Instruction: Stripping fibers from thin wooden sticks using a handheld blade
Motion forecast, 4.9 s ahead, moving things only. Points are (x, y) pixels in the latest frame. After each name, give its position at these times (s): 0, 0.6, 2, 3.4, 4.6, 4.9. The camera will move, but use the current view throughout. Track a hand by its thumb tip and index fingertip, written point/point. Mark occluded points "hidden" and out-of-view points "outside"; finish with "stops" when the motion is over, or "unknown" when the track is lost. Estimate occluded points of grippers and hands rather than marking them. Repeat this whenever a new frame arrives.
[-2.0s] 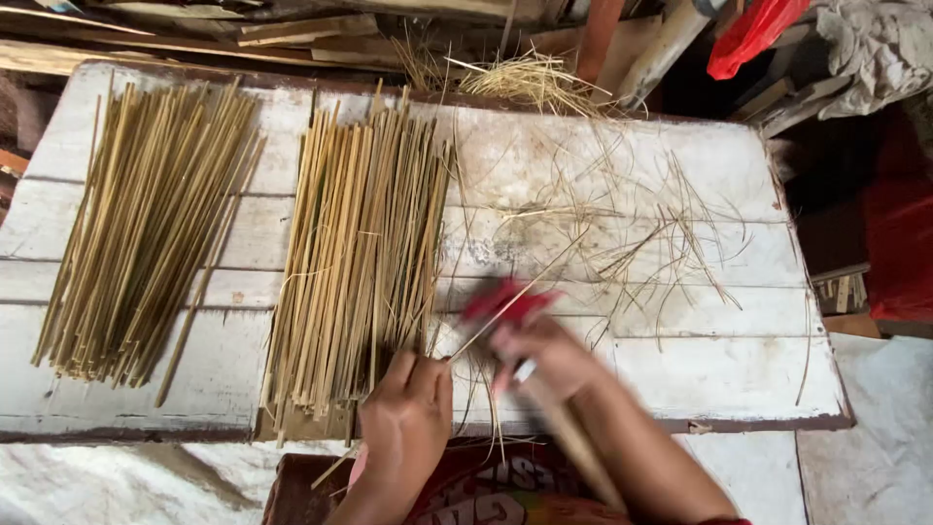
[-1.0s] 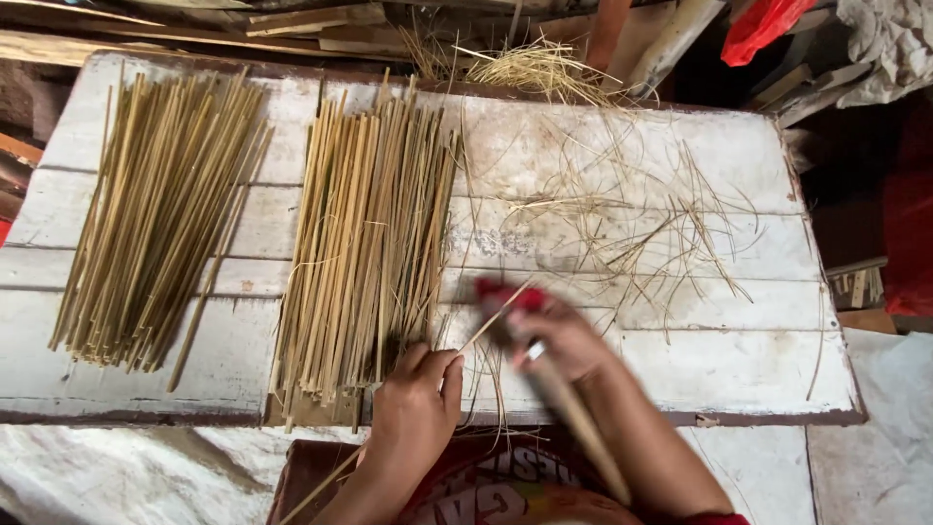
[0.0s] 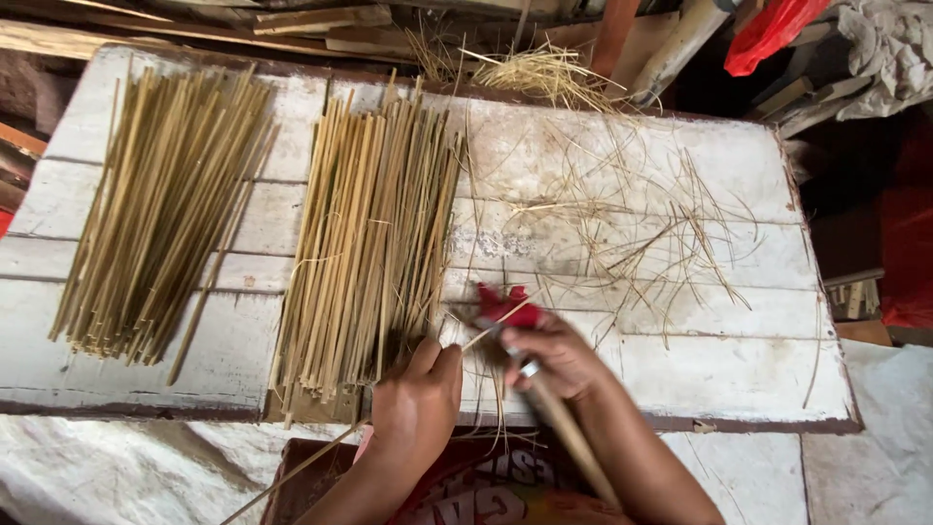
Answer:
knife with long wooden handle: (558, 420) (612, 408) (644, 376) (648, 339) (541, 319) (592, 392)
thin bamboo stick: (382, 408) (386, 203) (493, 342) (399, 374) hidden hidden
left hand: (450, 358)/(453, 360) (391, 206)/(420, 212) (432, 403)/(440, 393) (302, 433)/(306, 470) (309, 293)/(301, 287) (392, 311)/(385, 326)
right hand: (505, 342)/(490, 325) (578, 311)/(566, 278) (591, 272)/(567, 234) (621, 225)/(609, 200) (478, 213)/(467, 201) (557, 296)/(543, 281)

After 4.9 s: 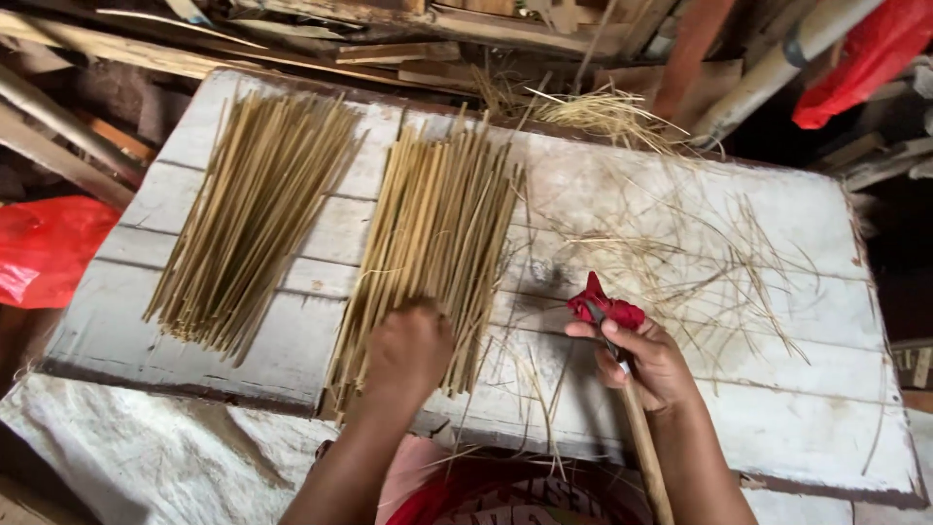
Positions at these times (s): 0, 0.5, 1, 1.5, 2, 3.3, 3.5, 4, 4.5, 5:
knife with long wooden handle: (640, 430) (645, 445) (657, 451) (735, 387) (714, 377) (737, 367) (598, 443) (601, 442) (603, 448) (705, 392)
thin bamboo stick: hidden (490, 333) (595, 344) (584, 321) (568, 330) (534, 325) (520, 344) (532, 336) stops
left hand: (448, 327)/(439, 341) (473, 385)/(469, 336) (528, 430)/(516, 378) (506, 407)/(510, 398) (510, 402)/(517, 386) (472, 402)/(473, 397) (491, 375)/(490, 371) (492, 378)/(489, 375) (494, 374)/(486, 371) (472, 387)/(468, 392)
right hand: (609, 330)/(596, 314) (607, 343)/(596, 341) (612, 343)/(598, 344) (711, 247)/(683, 224) (659, 261)/(634, 231) (710, 235)/(685, 216) (530, 366)/(501, 337) (539, 363)/(511, 335) (541, 357)/(528, 309) (669, 278)/(655, 252)

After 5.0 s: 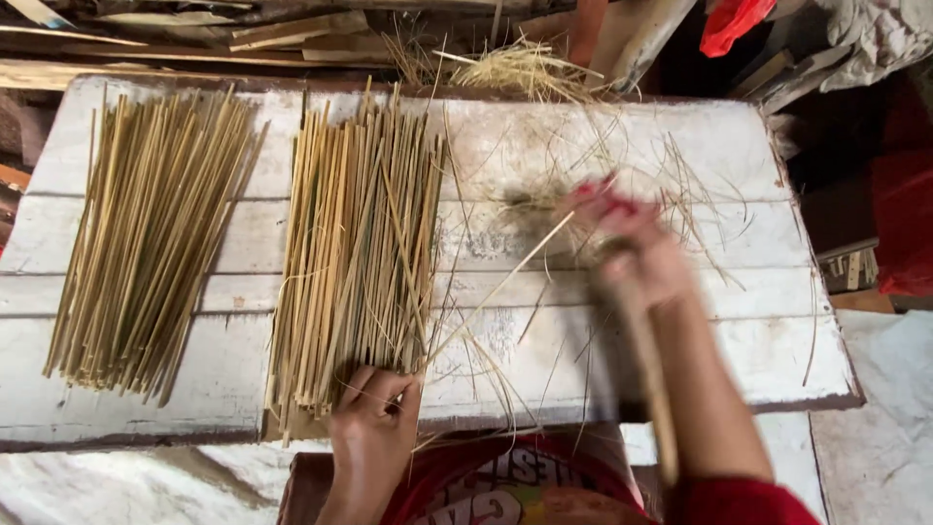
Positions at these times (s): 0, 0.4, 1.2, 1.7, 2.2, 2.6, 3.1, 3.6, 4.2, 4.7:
knife with long wooden handle: (641, 343) (635, 347) (543, 432) (546, 426) (602, 396) (600, 402) (598, 405) (564, 430) (578, 412) (605, 367)
thin bamboo stick: (472, 316) (466, 337) (418, 396) (415, 405) (408, 420) (251, 279) (446, 342) (451, 363) (466, 355) (470, 343)
left hand: (414, 383)/(410, 389) (411, 387)/(406, 390) (442, 372)/(445, 356) (448, 372)/(448, 360) (451, 388)/(452, 380) (305, 305)/(318, 287) (414, 364)/(417, 365) (455, 367)/(456, 348) (454, 379)/(461, 377) (459, 376)/(467, 366)
right hand: (592, 236)/(578, 212) (584, 240)/(558, 211) (472, 368)/(448, 358) (483, 353)/(459, 336) (550, 304)/(517, 262) (557, 305)/(548, 282) (554, 305)/(531, 273) (491, 347)/(480, 327) (491, 329)/(471, 305) (531, 273)/(542, 274)

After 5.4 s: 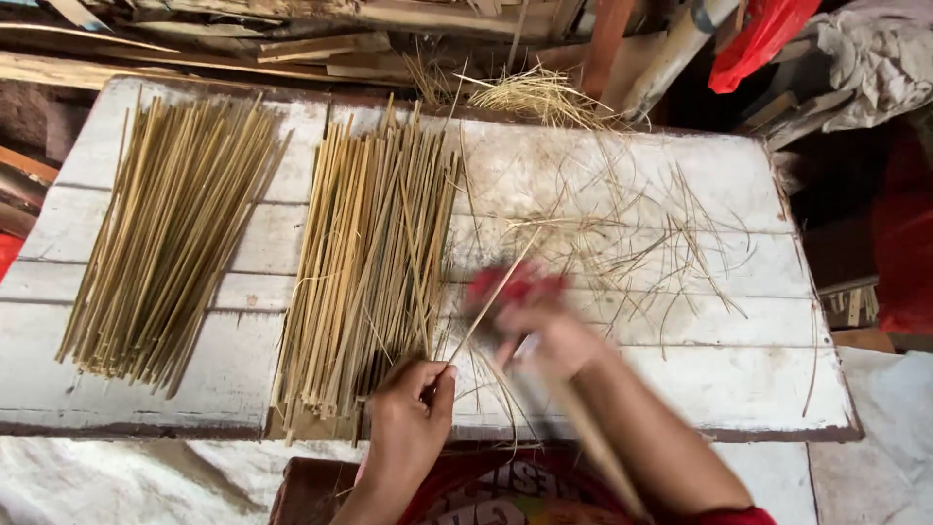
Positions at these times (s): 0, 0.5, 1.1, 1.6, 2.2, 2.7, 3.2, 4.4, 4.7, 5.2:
knife with long wooden handle: (576, 411) (538, 428) (544, 418) (538, 423) (556, 421) (634, 377) (588, 414) (660, 372) (661, 375) (587, 423)
thin bamboo stick: (459, 347) (448, 351) (453, 345) (438, 362) (438, 368) (511, 299) (455, 378) (558, 340) (549, 326) (493, 334)
left hand: (449, 374)/(447, 372) (438, 370)/(439, 368) (442, 353)/(440, 355) (432, 363)/(428, 366) (428, 365)/(432, 378) (450, 359)/(460, 359) (504, 361)/(505, 353) (471, 432)/(459, 473) (354, 369)/(371, 392) (475, 370)/(483, 374)
right hand: (499, 319)/(502, 279) (464, 364)/(450, 359) (472, 352)/(450, 325) (473, 363)/(433, 313) (489, 344)/(464, 318) (603, 273)/(581, 241) (541, 309)/(517, 292) (637, 264)/(632, 270) (647, 264)/(632, 266) (516, 325)/(507, 316)

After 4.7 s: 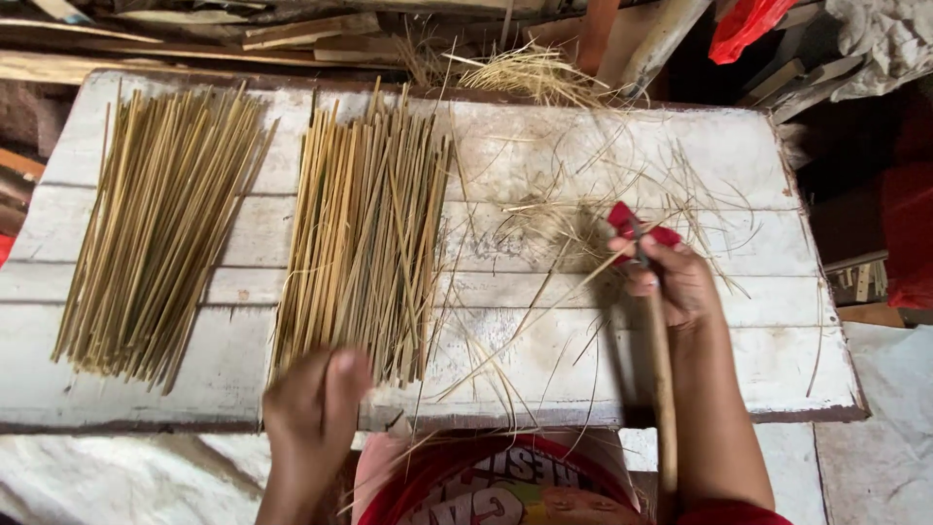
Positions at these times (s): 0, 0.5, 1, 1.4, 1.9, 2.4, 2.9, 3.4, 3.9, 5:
knife with long wooden handle: (660, 357) (583, 409) (620, 377) (642, 339) (636, 340) (587, 380) (529, 409) (617, 341) (429, 291) (584, 390)
thin bamboo stick: (545, 311) (486, 322) (476, 314) (488, 331) (488, 324) (483, 316) (463, 317) (442, 353) (229, 275) (241, 226)
left hand: (340, 363)/(361, 384) (469, 358)/(477, 361) (434, 379)/(442, 365) (431, 396)/(440, 387) (426, 393)/(431, 382) (431, 374)/(432, 367) (433, 349)/(432, 342) (355, 429)/(359, 427) (204, 312)/(201, 314) (428, 295)/(401, 275)
right hand: (645, 244)/(629, 247) (509, 312)/(501, 303) (559, 294)/(562, 283) (594, 235)/(566, 198) (587, 237)/(583, 228) (522, 293)/(499, 275) (456, 344)/(439, 325) (576, 242)/(556, 216) (325, 211)/(307, 196) (544, 297)/(526, 277)

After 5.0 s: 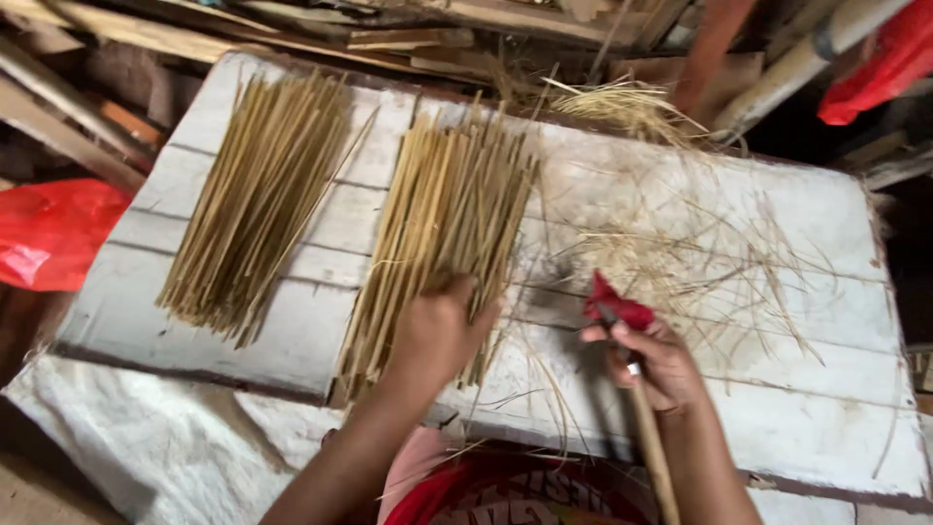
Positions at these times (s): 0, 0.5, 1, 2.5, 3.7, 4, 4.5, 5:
knife with long wooden handle: (647, 430) (658, 445) (615, 460) (747, 378) (665, 432) (716, 392) (679, 413) (621, 437)
thin bamboo stick: hidden (504, 324) (567, 338) (577, 325) (563, 336) (573, 339) (581, 325) (503, 385)
left hand: (506, 307)/(481, 284) (482, 393)/(494, 365) (525, 384)/(530, 376) (508, 409)/(520, 412) (513, 398)/(516, 391) (506, 411)/(510, 401) (512, 401)/(515, 397) (513, 383)/(513, 385)
right hand: (617, 329)/(600, 307) (633, 341)/(589, 307) (551, 376)/(540, 380) (725, 249)/(696, 229) (619, 329)/(600, 332) (666, 279)/(640, 251) (621, 321)/(591, 297) (559, 358)/(538, 338)

